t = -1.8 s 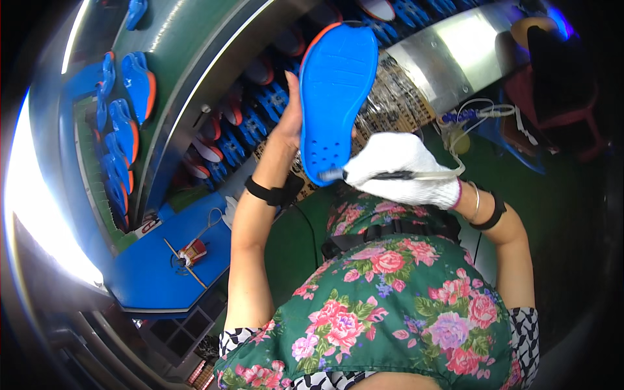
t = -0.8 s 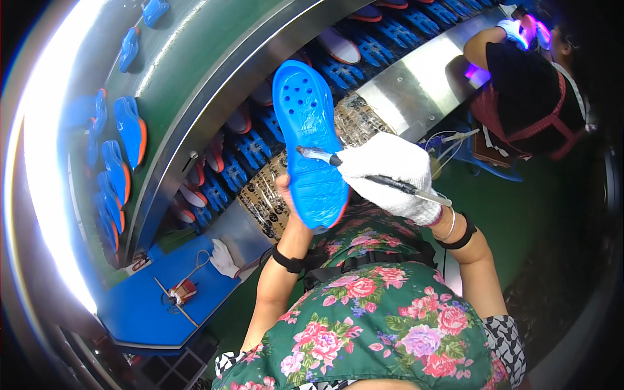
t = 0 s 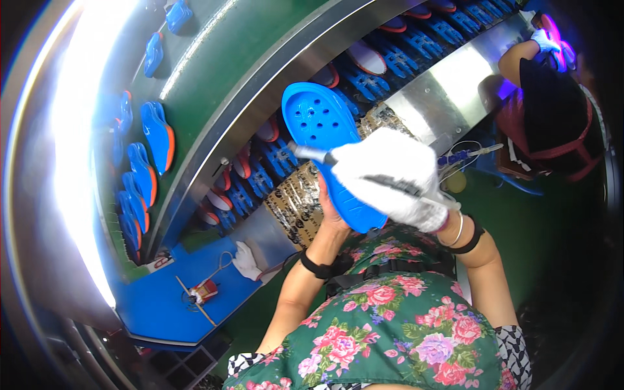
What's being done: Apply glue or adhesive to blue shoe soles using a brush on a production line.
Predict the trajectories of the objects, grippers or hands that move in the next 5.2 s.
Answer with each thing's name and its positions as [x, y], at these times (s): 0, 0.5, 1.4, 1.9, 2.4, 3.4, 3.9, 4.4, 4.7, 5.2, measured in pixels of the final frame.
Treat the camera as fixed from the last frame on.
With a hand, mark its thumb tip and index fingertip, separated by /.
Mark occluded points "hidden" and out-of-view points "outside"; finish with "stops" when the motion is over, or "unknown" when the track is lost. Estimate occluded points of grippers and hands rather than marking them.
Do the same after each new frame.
blue shoe sole with orange rim: [333, 156] [336, 134] [332, 120] [340, 114] [357, 119] [359, 116] [348, 120] [276, 141] [178, 111] [144, 124]
black-handled glue brush: [359, 173] [367, 156] [383, 181] [382, 216] [388, 198] [387, 188] [395, 167] [390, 130] [367, 141] [377, 153]
left hand: [318, 175]/[352, 149] [304, 155]/[347, 131] [280, 141]/[342, 109] [277, 141]/[338, 109] [290, 133]/[358, 113] [298, 112]/[366, 105] [308, 124]/[359, 119] [234, 203]/[290, 128] [162, 139]/[198, 98] [262, 37]/[230, 38]
right hand: [362, 187]/[347, 165] [366, 173]/[356, 160] [373, 199]/[366, 186] [372, 221]/[364, 216] [378, 209]/[375, 202] [384, 202]/[382, 195] [389, 176]/[386, 168] [393, 141]/[386, 127] [368, 144]/[360, 134] [378, 157]/[373, 146]

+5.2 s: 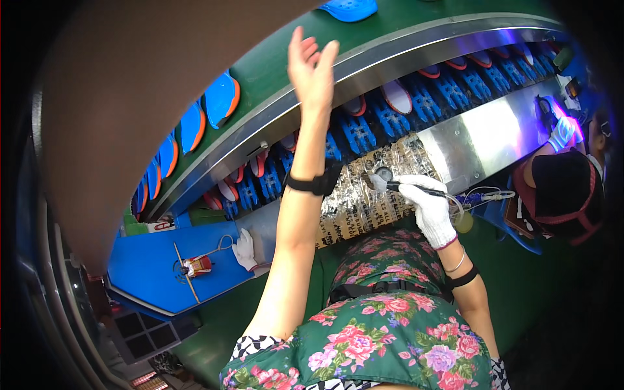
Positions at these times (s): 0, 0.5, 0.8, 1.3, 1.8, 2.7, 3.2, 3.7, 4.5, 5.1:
blue shoe sole with orange rim: [221, 97] [221, 97] [223, 112] [227, 130] [343, 129] [213, 102] [207, 111] stops
black-handled glue brush: [405, 187] [410, 187] [407, 186] [400, 184] [394, 155] [396, 189] [402, 189] [430, 190] [420, 198] [422, 191]
blue shoe sole with orange rim: [349, 9] [349, 9] [349, 9] [349, 9] [349, 9] [349, 9] [349, 9] [319, 17] [385, 188] [393, 197]
left hand: [330, 45]/[296, 33] [231, 112]/[234, 108] [180, 122]/[210, 107] [202, 116]/[230, 92] [289, 174]/[341, 134] [193, 116]/[225, 87] [280, 71]/[282, 56] [316, 40]/[301, 42] [323, 175]/[370, 147] [341, 184]/[383, 156]
right hand: [404, 191]/[402, 179] [413, 189]/[411, 179] [407, 188]/[404, 177] [410, 191]/[404, 176] [396, 179]/[387, 159] [393, 194]/[390, 178] [400, 193]/[398, 180] [431, 192]/[429, 180] [416, 214]/[416, 194] [403, 229]/[399, 208]

